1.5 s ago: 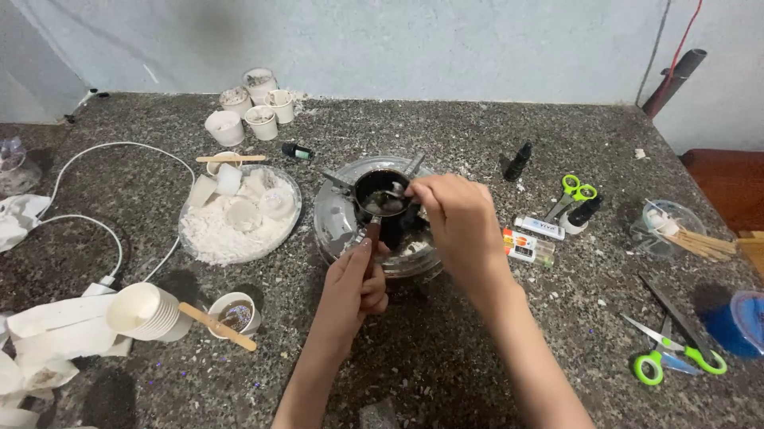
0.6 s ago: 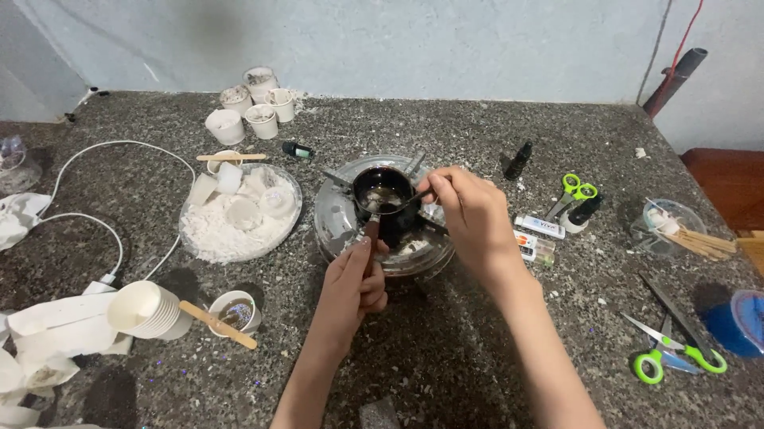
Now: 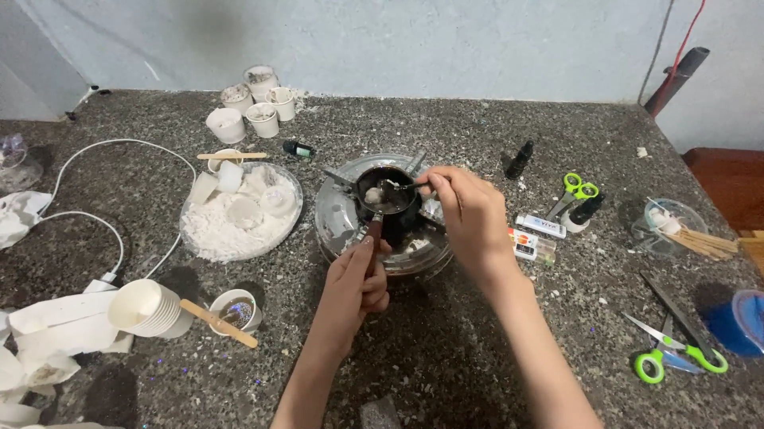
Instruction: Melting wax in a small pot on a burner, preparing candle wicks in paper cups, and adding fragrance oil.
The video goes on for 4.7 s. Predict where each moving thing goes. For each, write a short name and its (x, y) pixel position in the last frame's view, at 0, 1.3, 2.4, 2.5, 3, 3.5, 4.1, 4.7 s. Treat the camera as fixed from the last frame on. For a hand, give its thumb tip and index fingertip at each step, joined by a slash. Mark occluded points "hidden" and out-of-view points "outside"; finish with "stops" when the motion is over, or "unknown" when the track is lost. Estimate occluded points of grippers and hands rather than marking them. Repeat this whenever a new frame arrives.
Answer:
right hand: (438, 179)/(421, 177) (425, 188)/(412, 189) (421, 190)/(410, 192) (422, 192)/(412, 192) (441, 179)/(425, 176) (443, 177)/(429, 175) (426, 185)/(415, 183) (426, 186)/(414, 185)

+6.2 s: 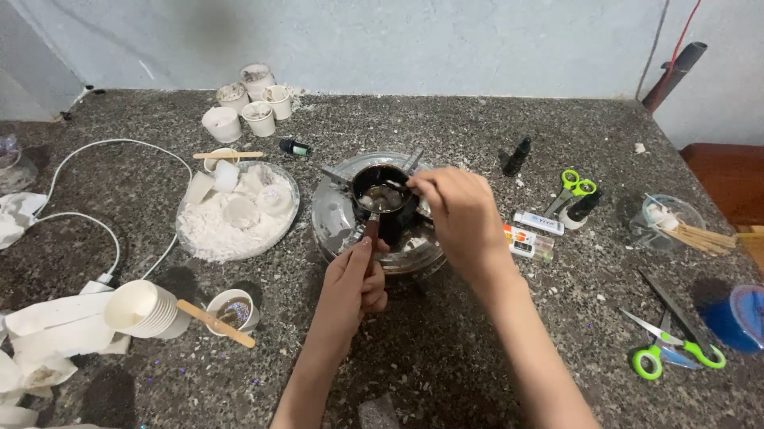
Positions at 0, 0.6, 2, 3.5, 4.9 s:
metal stirring spoon: (406, 188) (409, 196) (416, 194) (414, 192) (431, 185)
right hand: (421, 185)/(412, 183) (428, 181)/(415, 193) (430, 173)/(419, 188) (448, 179)/(431, 184) (463, 168)/(445, 178)

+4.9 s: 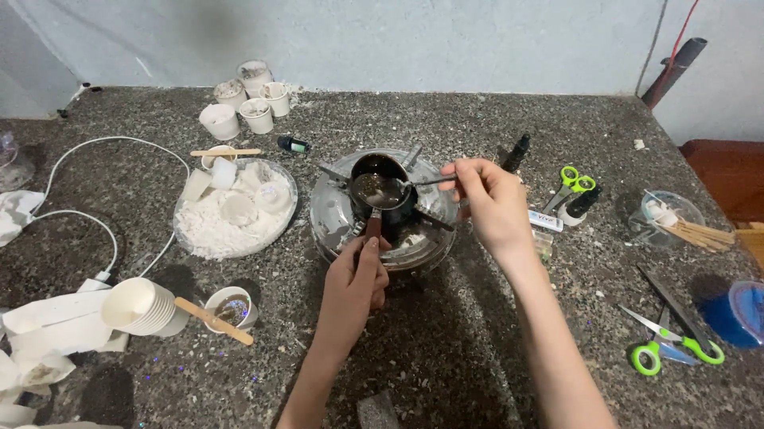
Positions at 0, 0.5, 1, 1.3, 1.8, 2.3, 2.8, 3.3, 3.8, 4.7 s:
metal stirring spoon: (430, 181) (412, 195) (416, 182) (421, 179) (409, 193) (413, 176) (419, 185) (400, 187) stops
right hand: (461, 164)/(443, 174) (442, 183)/(429, 188) (444, 173)/(429, 175) (454, 165)/(440, 170) (439, 177)/(424, 186) (444, 165)/(427, 168) (436, 165)/(424, 175) (413, 193)/(407, 196) (418, 176)/(407, 183) (415, 182)/(406, 192)

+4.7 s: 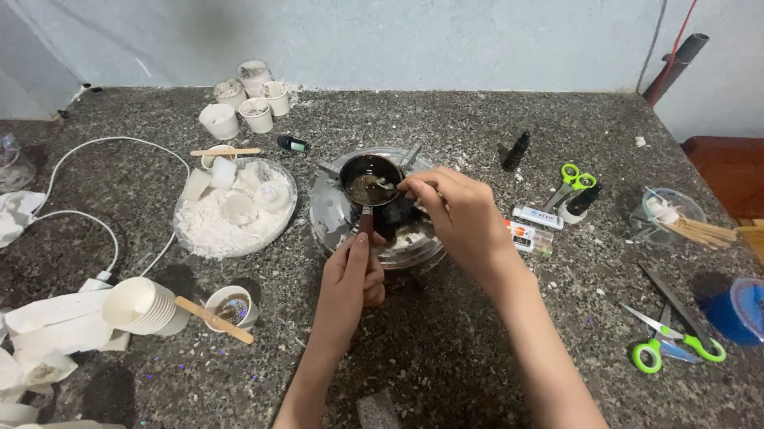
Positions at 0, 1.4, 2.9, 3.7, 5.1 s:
metal stirring spoon: (396, 187) (399, 186) (415, 182) (410, 184) (402, 184)
right hand: (414, 180)/(405, 191) (417, 172)/(403, 179) (431, 164)/(419, 176) (428, 168)/(412, 178) (421, 170)/(408, 182)

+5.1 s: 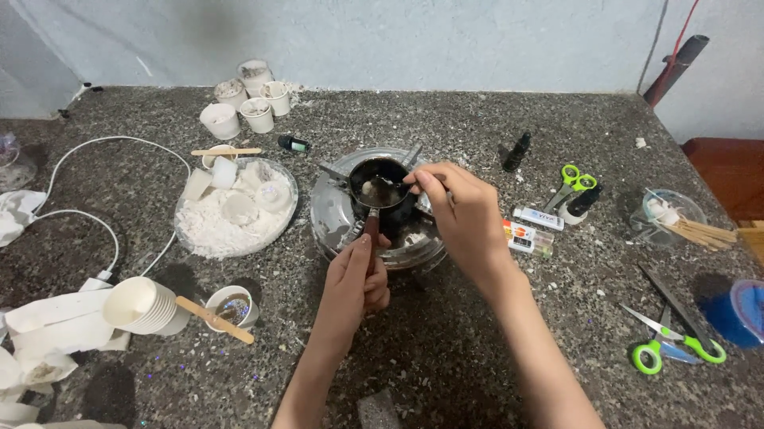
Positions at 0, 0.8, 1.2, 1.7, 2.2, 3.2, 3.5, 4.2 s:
metal stirring spoon: (403, 185) (396, 189) (396, 188) (389, 187) (384, 190) (411, 181) (399, 190) (405, 198)
right hand: (422, 170)/(409, 182) (413, 175)/(401, 186) (413, 175)/(401, 186) (405, 186)/(392, 186) (395, 190)/(387, 192) (429, 170)/(419, 177) (411, 179)/(401, 191) (424, 173)/(409, 192)

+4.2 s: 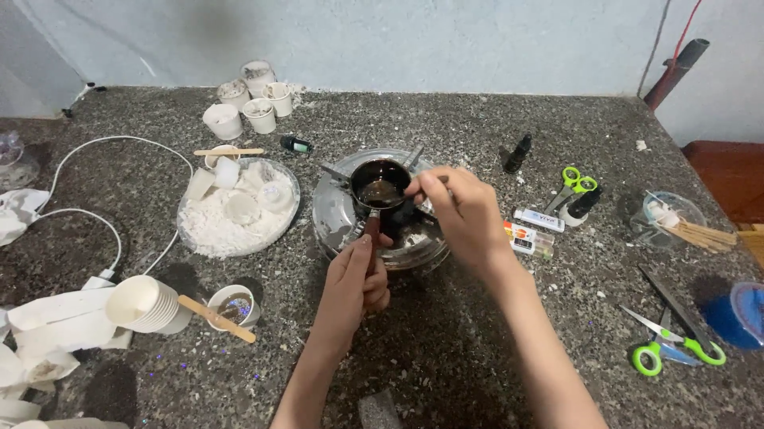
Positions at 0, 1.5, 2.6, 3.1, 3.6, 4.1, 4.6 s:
metal stirring spoon: (407, 198) (410, 190) (420, 190) stops
right hand: (426, 173)/(411, 192) (429, 174)/(409, 186) (445, 165)/(426, 181) (451, 164)/(430, 179) (451, 165)/(431, 178) (445, 168)/(425, 182) (447, 169)/(427, 182)

